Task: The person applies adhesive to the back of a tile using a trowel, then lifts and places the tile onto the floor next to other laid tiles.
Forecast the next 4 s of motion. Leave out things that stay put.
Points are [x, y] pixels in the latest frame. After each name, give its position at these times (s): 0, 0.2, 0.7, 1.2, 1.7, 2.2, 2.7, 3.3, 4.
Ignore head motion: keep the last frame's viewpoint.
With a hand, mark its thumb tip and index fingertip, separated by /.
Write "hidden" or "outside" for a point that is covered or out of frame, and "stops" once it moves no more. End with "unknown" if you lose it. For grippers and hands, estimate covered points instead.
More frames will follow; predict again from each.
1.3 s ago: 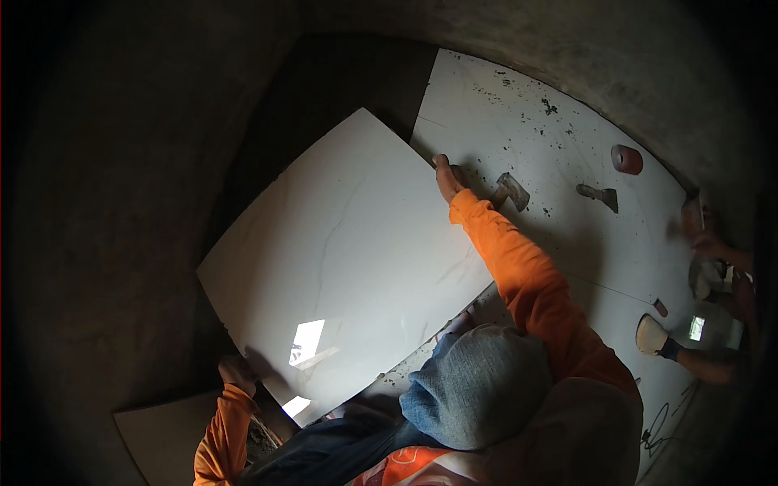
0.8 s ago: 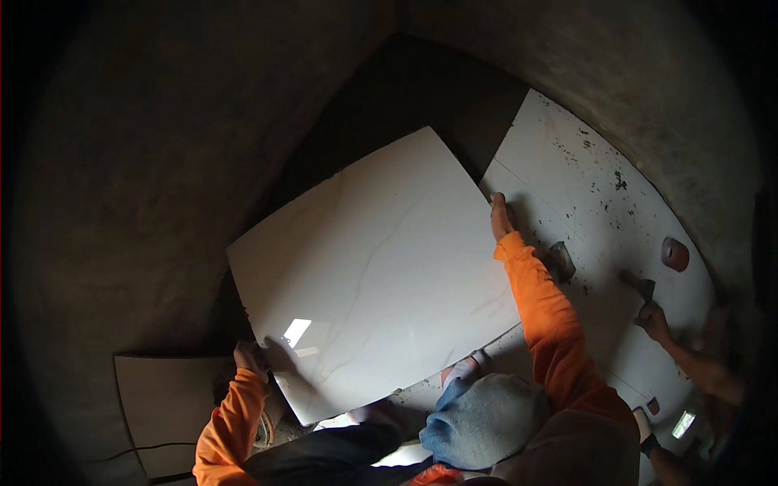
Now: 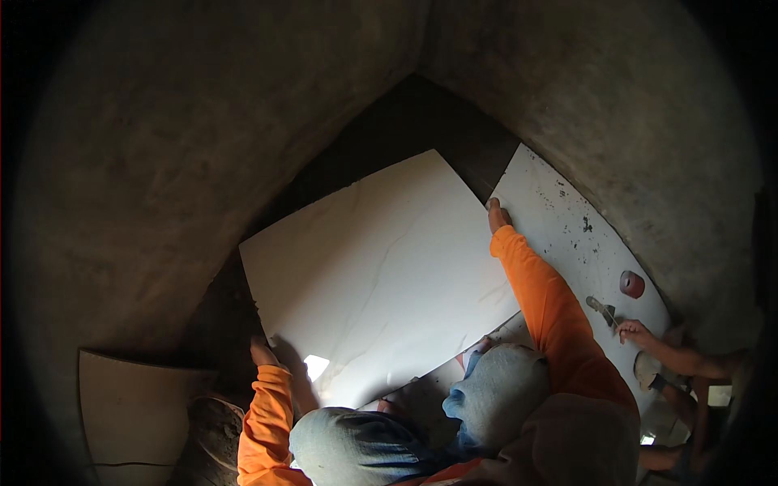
large white marble-pattern tile: [379, 275] [383, 267] [394, 250] [396, 273] [387, 272] [377, 269] [375, 268] [362, 271] [387, 252]
left hand: [257, 332]/[264, 330] [261, 330]/[267, 326] [253, 333]/[261, 328] [258, 326]/[266, 329] [262, 326]/[270, 327] [259, 324]/[259, 332] [254, 318]/[260, 325] [231, 328]/[234, 336] [268, 330]/[274, 338]
right hand: [493, 198]/[495, 214] [488, 192]/[487, 202] [488, 178]/[489, 190] [488, 172]/[489, 186] unknown

